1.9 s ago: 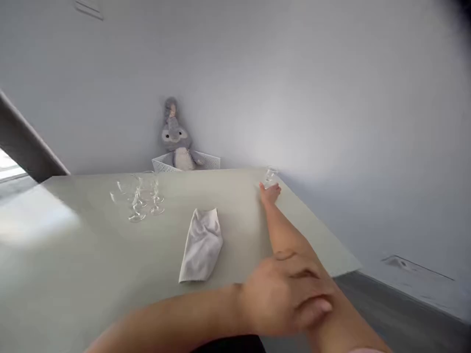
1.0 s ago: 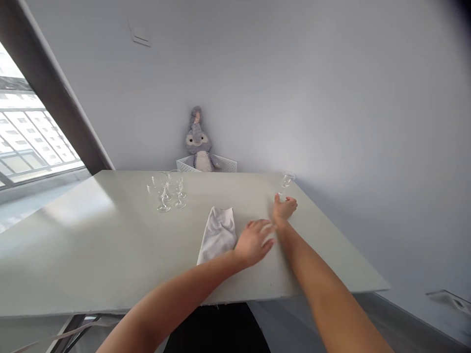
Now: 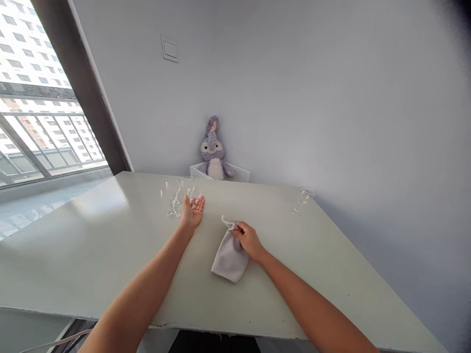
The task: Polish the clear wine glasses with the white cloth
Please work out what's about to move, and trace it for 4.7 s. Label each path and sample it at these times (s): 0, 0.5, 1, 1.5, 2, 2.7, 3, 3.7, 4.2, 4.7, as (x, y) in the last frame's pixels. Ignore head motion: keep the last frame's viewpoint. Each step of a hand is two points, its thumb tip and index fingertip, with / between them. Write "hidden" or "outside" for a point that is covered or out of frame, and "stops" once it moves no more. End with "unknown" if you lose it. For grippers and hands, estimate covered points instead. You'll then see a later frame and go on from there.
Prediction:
white cloth: (230, 255) (257, 219) (238, 233) (238, 237) (237, 238) (247, 246) (240, 238) (243, 216) (252, 222) (241, 225)
clear wine glass: (193, 199) (232, 207) (233, 214) (238, 220) (238, 221) (236, 229) (239, 221) (230, 212) (245, 224) (247, 215)
left hand: (187, 196)/(194, 199) (231, 213)/(227, 204) (238, 223)/(235, 212) (234, 216)/(239, 218) (232, 215)/(238, 219) (236, 229)/(230, 243) (233, 226)/(234, 220) (221, 218)/(225, 216) (238, 232)/(242, 220) (233, 225)/(237, 211)
right hand: (233, 230)/(232, 231) (264, 211)/(262, 210) (241, 226)/(236, 225) (236, 236)/(237, 236) (234, 234)/(237, 236) (247, 242)/(246, 241) (244, 226)/(239, 224) (243, 236)/(237, 220) (259, 211)/(252, 214) (240, 223)/(237, 223)

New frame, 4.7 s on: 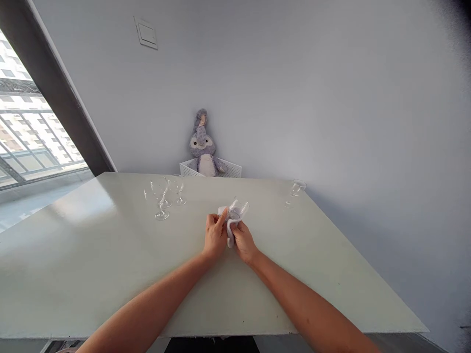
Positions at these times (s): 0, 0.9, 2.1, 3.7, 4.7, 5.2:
white cloth: (231, 224) (229, 254) (232, 232) (230, 234) (247, 222) (244, 202)
clear wine glass: (235, 213) (219, 218) (207, 215) (280, 192) (278, 188) (278, 188)
clear wine glass: (180, 192) (180, 192) (180, 192) (180, 192) (206, 192) (221, 205)
left hand: (223, 224)/(227, 209) (216, 222)/(227, 215) (224, 219)/(205, 207) (186, 202)/(176, 203) (199, 190)/(202, 193) (216, 205)/(214, 203)
right hand: (230, 222)/(227, 221) (232, 241)/(229, 244) (227, 230)/(228, 227) (275, 200)/(278, 200) (259, 207)/(249, 210) (240, 222)/(244, 201)

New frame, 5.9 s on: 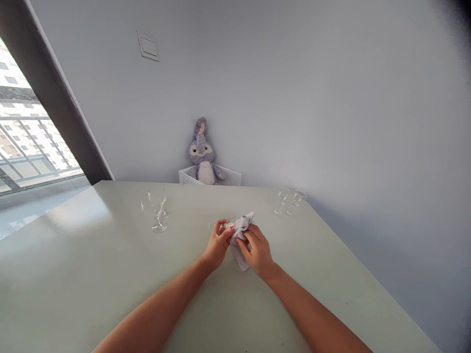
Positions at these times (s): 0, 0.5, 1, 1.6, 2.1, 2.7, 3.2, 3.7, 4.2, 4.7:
white cloth: (241, 237) (237, 247) (235, 246) (241, 243) (243, 233) (255, 218) (241, 247) (249, 236) (240, 245) (236, 259)
clear wine glass: (227, 227) (229, 229) (230, 233) (231, 229) (233, 223) (226, 213) (236, 234) (241, 231) (251, 220) (231, 225)
left hand: (230, 228)/(228, 223) (237, 237)/(236, 222) (230, 226)/(239, 224) (237, 238)/(240, 225) (229, 229)/(231, 219) (215, 226)/(214, 229) (231, 240)/(231, 246) (233, 235)/(234, 238) (242, 245)/(246, 240) (241, 238)/(235, 222)
right hand: (240, 239)/(237, 235) (237, 241)/(235, 240) (235, 243)/(234, 242) (245, 229)/(237, 237) (243, 233)/(243, 229) (260, 224)/(256, 218) (241, 237)/(240, 233) (261, 221)/(252, 228) (245, 230)/(245, 241) (236, 242)/(232, 241)

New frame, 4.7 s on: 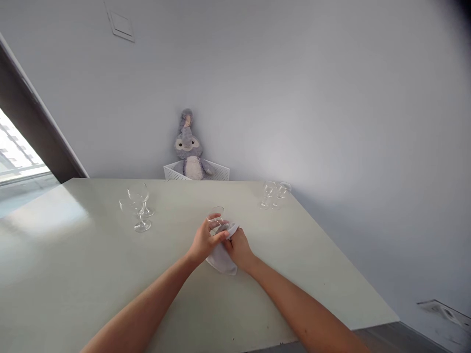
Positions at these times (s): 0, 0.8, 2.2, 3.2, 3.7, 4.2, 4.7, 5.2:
white cloth: (223, 253) (224, 262) (219, 272) (219, 272) (214, 269) (220, 265) (224, 223) (221, 249)
clear wine glass: (217, 220) (213, 217) (263, 207) (281, 201) stops
clear wine glass: (135, 212) (135, 212) (135, 212) (135, 212) (135, 212) (137, 213) (191, 209) (204, 214)
left hand: (227, 232)/(222, 217) (217, 224)/(221, 215) (231, 239)/(226, 216) (199, 220)/(194, 212) (137, 226)/(139, 227) (122, 213)/(137, 213) (194, 208)/(190, 204) (197, 215)/(200, 210)
right hand: (223, 236)/(220, 235) (224, 240)/(221, 247) (254, 215)/(253, 221) (262, 228)/(259, 227) (219, 237)/(223, 248) (223, 240)/(227, 239) (248, 214)/(247, 214) (234, 221)/(229, 224)

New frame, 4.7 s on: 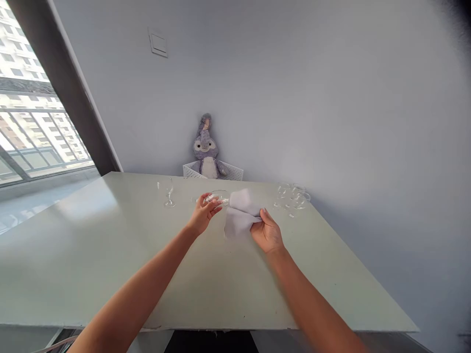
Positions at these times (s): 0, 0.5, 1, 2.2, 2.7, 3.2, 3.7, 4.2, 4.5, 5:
white cloth: (241, 213) (236, 238) (233, 245) (233, 235) (235, 230) (236, 234) (237, 236) (243, 229) (247, 231) (237, 242)
clear wine glass: (212, 200) (223, 205) (217, 203) (225, 215) (229, 216) (232, 220) (234, 219) (240, 215) (235, 220) (235, 227)
left hand: (214, 200)/(210, 196) (216, 206)/(218, 203) (212, 204)/(213, 202) (230, 218)/(229, 209) (236, 226)/(236, 210) (234, 219)/(239, 215) (234, 219)/(238, 213) (231, 221)/(233, 210) (228, 225)/(227, 223) (229, 230)/(229, 236)
right hand: (262, 209)/(261, 209) (248, 216)/(243, 218) (239, 222)/(236, 221) (244, 228)/(236, 215) (238, 233)/(233, 220) (239, 236)/(233, 225) (240, 235)/(233, 226) (245, 234)/(239, 223) (254, 230)/(247, 224) (239, 236)/(234, 221)

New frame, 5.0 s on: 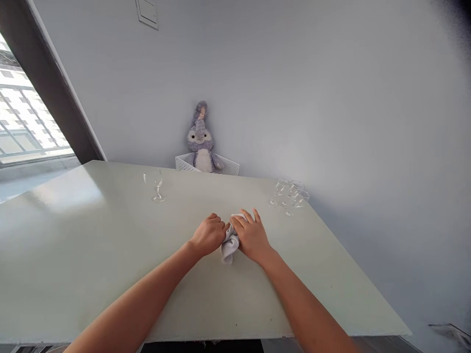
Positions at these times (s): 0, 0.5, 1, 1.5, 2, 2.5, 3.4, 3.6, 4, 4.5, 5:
white cloth: (230, 243) (245, 223) (244, 227) (232, 234) (230, 239) (229, 230) (233, 244) (233, 244) (233, 244) (233, 244) (217, 250)
clear wine glass: (230, 227) (230, 208) (250, 213) (223, 215) (227, 216) (224, 216) (246, 243) (242, 231) (283, 202) (281, 200) (283, 204)
left hand: (222, 229)/(222, 236) (218, 217)/(218, 216) (236, 235)/(243, 228) (232, 219)/(224, 207) (232, 222)/(223, 207) (220, 212)/(211, 202) (253, 259)/(241, 223) (247, 243)/(232, 213) (235, 227)/(230, 214) (230, 224)/(226, 213) (162, 194)/(157, 196)
right hand: (233, 237)/(228, 220) (253, 224)/(248, 212) (241, 221)/(236, 219) (234, 240)/(228, 237) (227, 242)/(224, 232) (230, 240)/(226, 224) (230, 237)/(233, 234) (233, 233)/(232, 234) (271, 208)/(270, 214) (277, 210)/(277, 213) (224, 237)/(221, 224)

